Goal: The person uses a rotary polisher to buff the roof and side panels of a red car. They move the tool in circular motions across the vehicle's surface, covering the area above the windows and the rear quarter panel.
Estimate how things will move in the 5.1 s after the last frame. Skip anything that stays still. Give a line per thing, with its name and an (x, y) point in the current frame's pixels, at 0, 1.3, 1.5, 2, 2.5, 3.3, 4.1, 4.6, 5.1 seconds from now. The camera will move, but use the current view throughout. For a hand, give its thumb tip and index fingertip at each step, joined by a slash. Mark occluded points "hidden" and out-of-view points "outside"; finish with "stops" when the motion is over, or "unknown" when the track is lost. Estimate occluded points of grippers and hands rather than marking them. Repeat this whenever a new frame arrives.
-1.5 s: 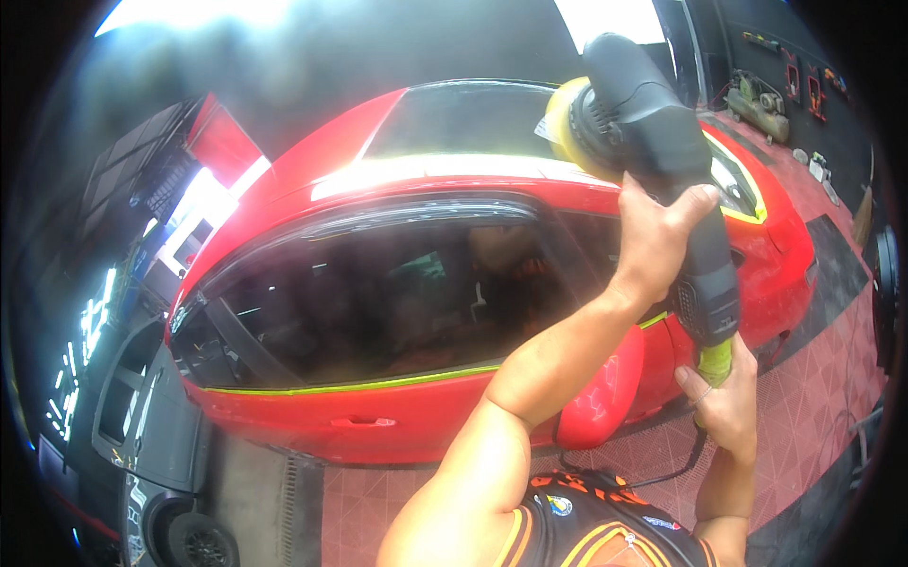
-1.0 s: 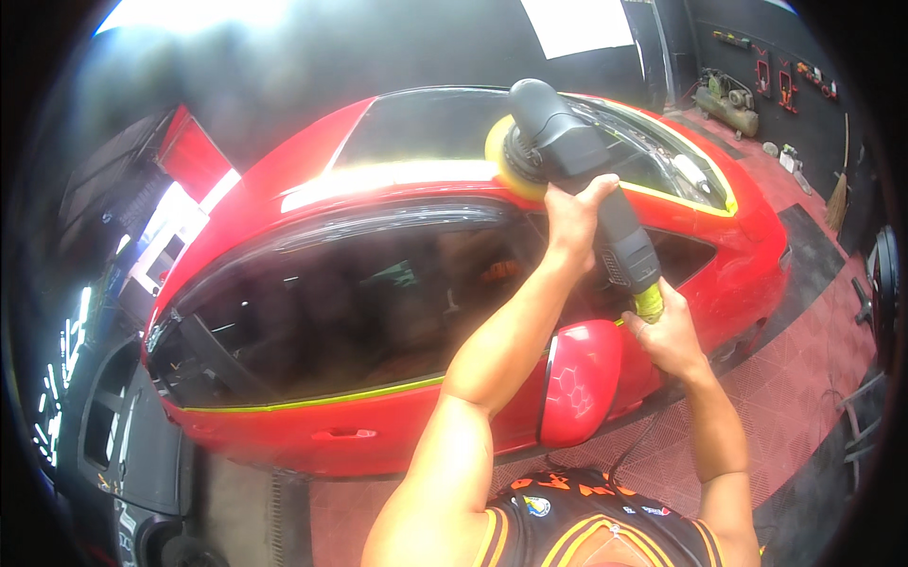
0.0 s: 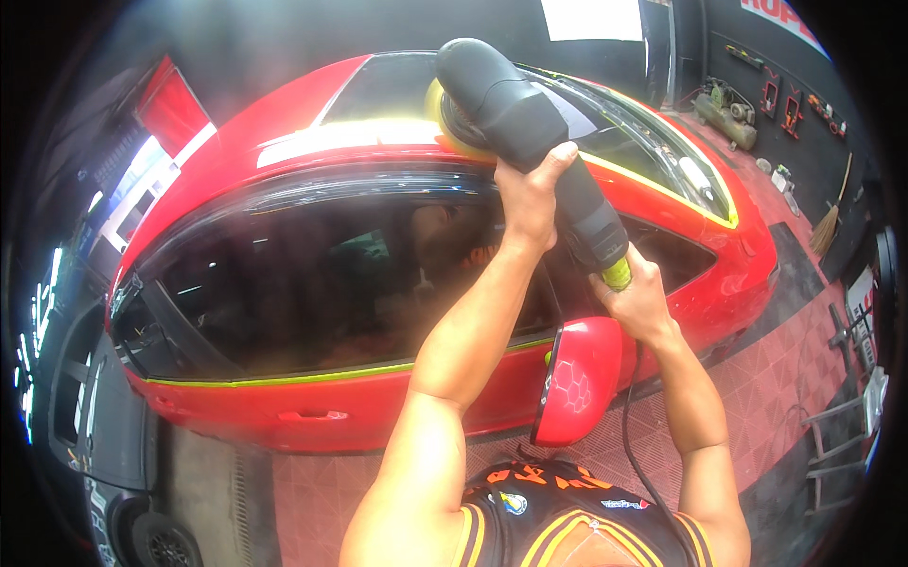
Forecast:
black rotary polisher with yellow pad: (536, 139) (532, 136) (526, 135) (503, 137) (538, 148) (513, 142) (447, 134) (561, 157) (572, 154)
left hand: (569, 150)/(549, 133) (565, 152)/(547, 134) (557, 151)/(539, 132) (533, 150)/(517, 132) (567, 169)/(552, 151) (545, 159)/(529, 141) (473, 145)/(461, 131) (595, 178)/(578, 158) (607, 172)/(588, 153)
right hand: (597, 275)/(603, 249) (591, 276)/(597, 248) (586, 274)/(593, 247) (572, 274)/(577, 246) (594, 284)/(601, 256) (582, 276)/(588, 248) (543, 255)/(548, 226) (620, 287)/(626, 261) (627, 281)/(634, 257)

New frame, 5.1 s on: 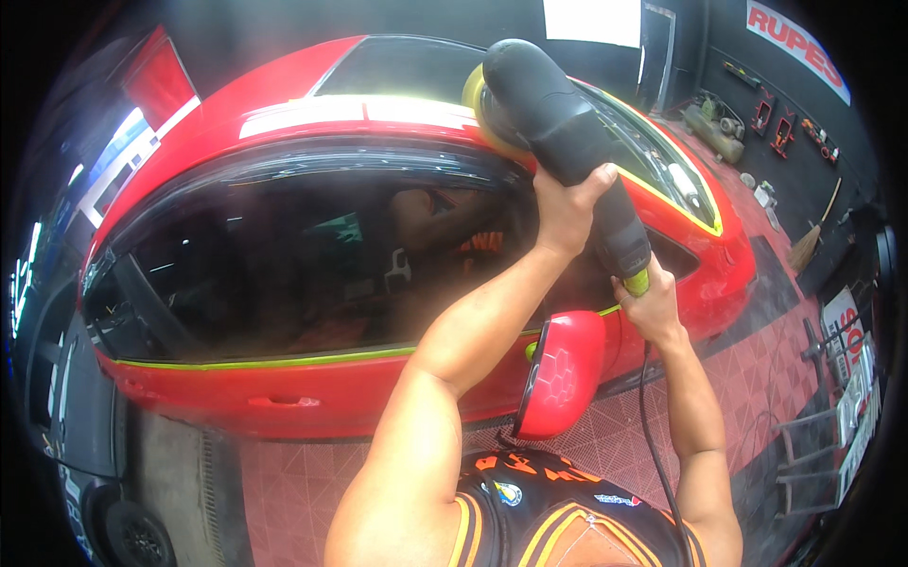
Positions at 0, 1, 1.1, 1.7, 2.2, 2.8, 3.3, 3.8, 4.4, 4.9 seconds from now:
black rotary polisher with yellow pad: (573, 147) (388, 94) (411, 95) (605, 155) (567, 132) (421, 94) (599, 157) (688, 215) (660, 199) (538, 109)
left hand: (609, 168)/(591, 148) (404, 85)/(407, 80) (429, 86)/(425, 81) (639, 160)/(617, 148) (590, 123)/(573, 120) (404, 58)/(405, 63) (612, 137)/(598, 139) (710, 220)/(692, 207) (692, 223)/(657, 200) (544, 102)/(523, 98)
right hand: (616, 277)/(624, 254) (505, 218)/(504, 174) (520, 224)/(521, 180) (655, 284)/(655, 249) (640, 264)/(634, 223) (515, 207)/(494, 145) (665, 279)/(655, 241) (715, 332)/(713, 304) (690, 319)/(689, 300) (621, 233)/(612, 219)

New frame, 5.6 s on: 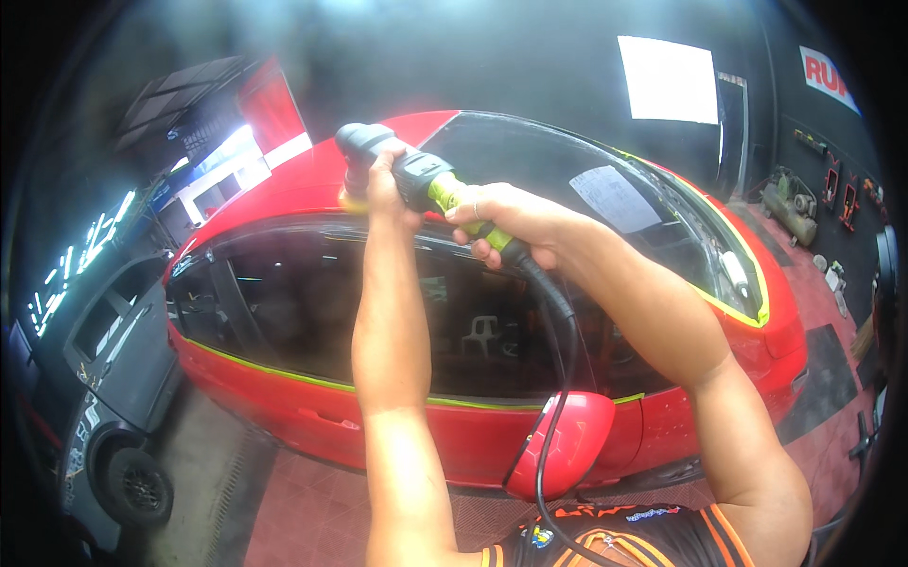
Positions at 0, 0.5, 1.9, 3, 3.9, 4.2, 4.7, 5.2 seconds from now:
black rotary polisher with yellow pad: (406, 170) (521, 201) (351, 175) (698, 298) (729, 320) (698, 300) (727, 311) (693, 272)
left hand: (395, 147)/(406, 148) (524, 191)/(523, 192) (350, 146)/(358, 147) (707, 300)/(688, 289) (742, 328)/(719, 312) (714, 306)/(692, 292) (737, 319)/(716, 306) (701, 276)/(683, 267)
right hand: (450, 219)/(452, 221) (608, 314)/(598, 288) (380, 228)/(396, 225) (727, 422)/(717, 377) (744, 439)/(736, 408) (730, 429)/(717, 395) (749, 436)/(739, 403) (735, 402)/(722, 360)

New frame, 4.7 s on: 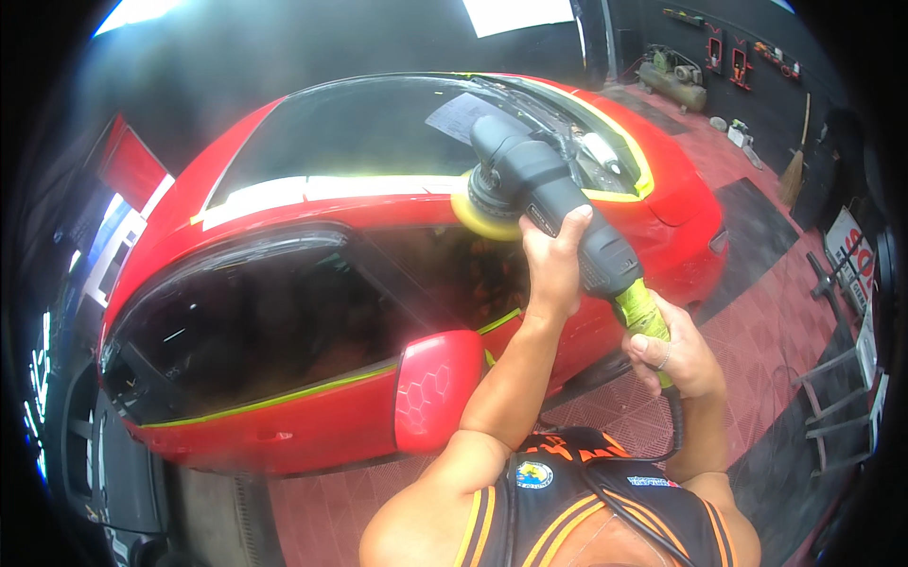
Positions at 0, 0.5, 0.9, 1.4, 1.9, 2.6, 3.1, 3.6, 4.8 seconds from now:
black rotary polisher with yellow pad: (559, 201) (487, 174) (415, 174) (552, 189) (600, 195) (487, 176) (368, 183) (488, 194) (551, 225)
left hand: (579, 206)/(553, 198) (506, 175)/(490, 170) (437, 174)/(422, 163) (577, 194)/(548, 184) (625, 207)/(595, 192) (510, 185)/(484, 177) (381, 185)/(377, 174) (502, 200)/(493, 188) (590, 257)/(576, 237)
right hand: (631, 342)/(616, 300) (584, 312)/(565, 260) (513, 312)/(496, 249) (611, 317)/(599, 269) (636, 318)/(629, 282) (547, 313)/(536, 262) (441, 312)/(430, 251) (540, 331)/(533, 273) (574, 347)/(583, 323)

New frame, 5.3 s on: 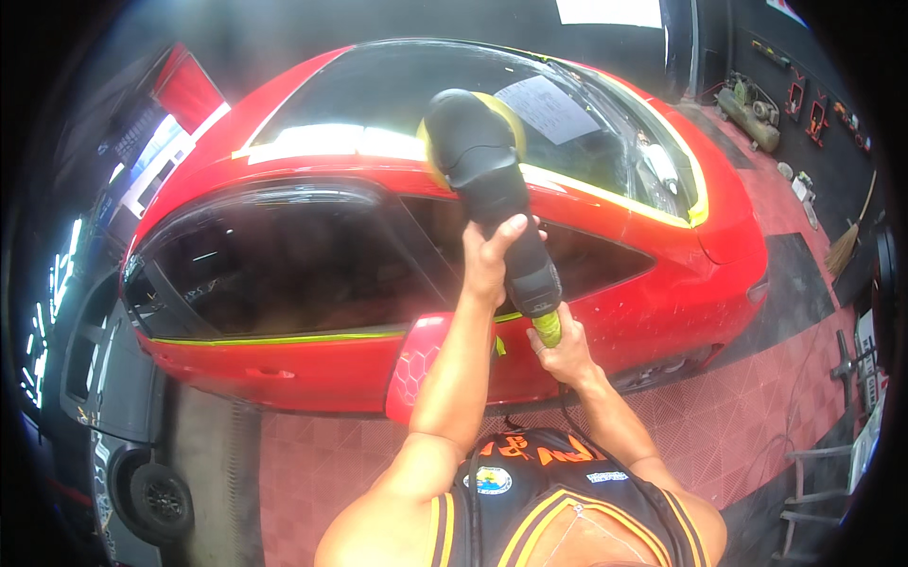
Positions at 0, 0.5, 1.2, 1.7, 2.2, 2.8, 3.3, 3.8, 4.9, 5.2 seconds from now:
black rotary polisher with yellow pad: (495, 196) (429, 213) (469, 198) (457, 191) (489, 204) (432, 173) (374, 158) (320, 153) (581, 235) (609, 249)
left hand: (516, 218)/(524, 212) (454, 217)/(468, 212) (488, 220)/(502, 212) (467, 217)/(486, 210) (497, 230)/(513, 220) (437, 191)/(458, 186) (378, 171)/(401, 162) (321, 152)/(349, 149) (608, 254)/(596, 246) (636, 268)/(619, 251)
right hand: (530, 332)/(541, 300) (502, 327)/(509, 285) (536, 329)/(541, 292) (525, 325)/(530, 291) (544, 341)/(551, 316) (510, 311)/(514, 279) (475, 290)/(472, 245) (436, 259)/(427, 217) (597, 373)/(607, 349) (612, 384)/(622, 360)

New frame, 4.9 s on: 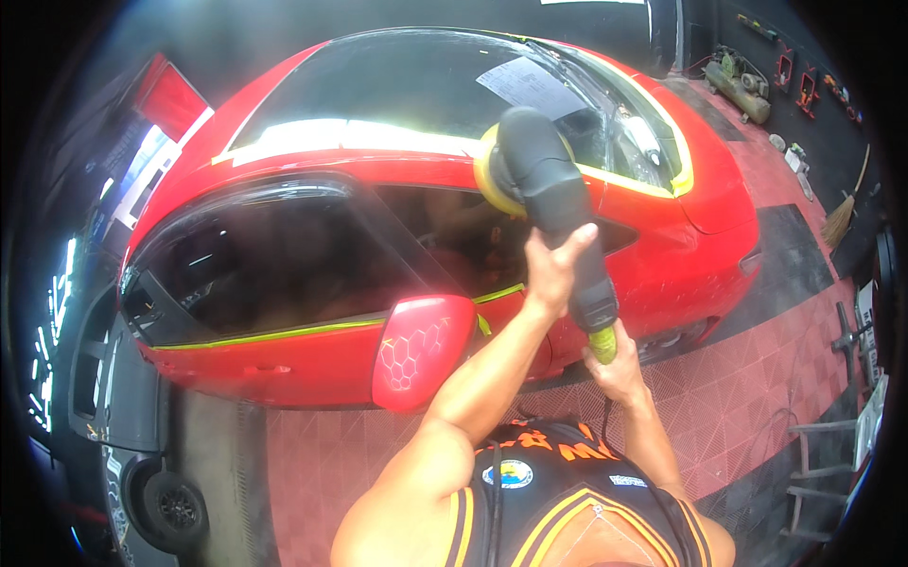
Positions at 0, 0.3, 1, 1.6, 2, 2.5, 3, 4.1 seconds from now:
black rotary polisher with yellow pad: (559, 210) (588, 222) (418, 205) (583, 240) (650, 244) (740, 151) (784, 194) (847, 282)
left hand: (585, 226)/(575, 219) (616, 239)/(599, 223) (435, 195)/(444, 196) (609, 256)/(598, 248) (675, 272)/(664, 260) (753, 262)/(707, 162) (353, 202)/(315, 167) (361, 440)/(346, 452)
right hand: (585, 349)/(593, 324) (600, 359)/(610, 335) (492, 332)/(494, 282) (591, 365)/(603, 338) (623, 370)/(641, 351) (651, 306)/(661, 304) (711, 239)/(731, 212) (776, 267)/(795, 247)

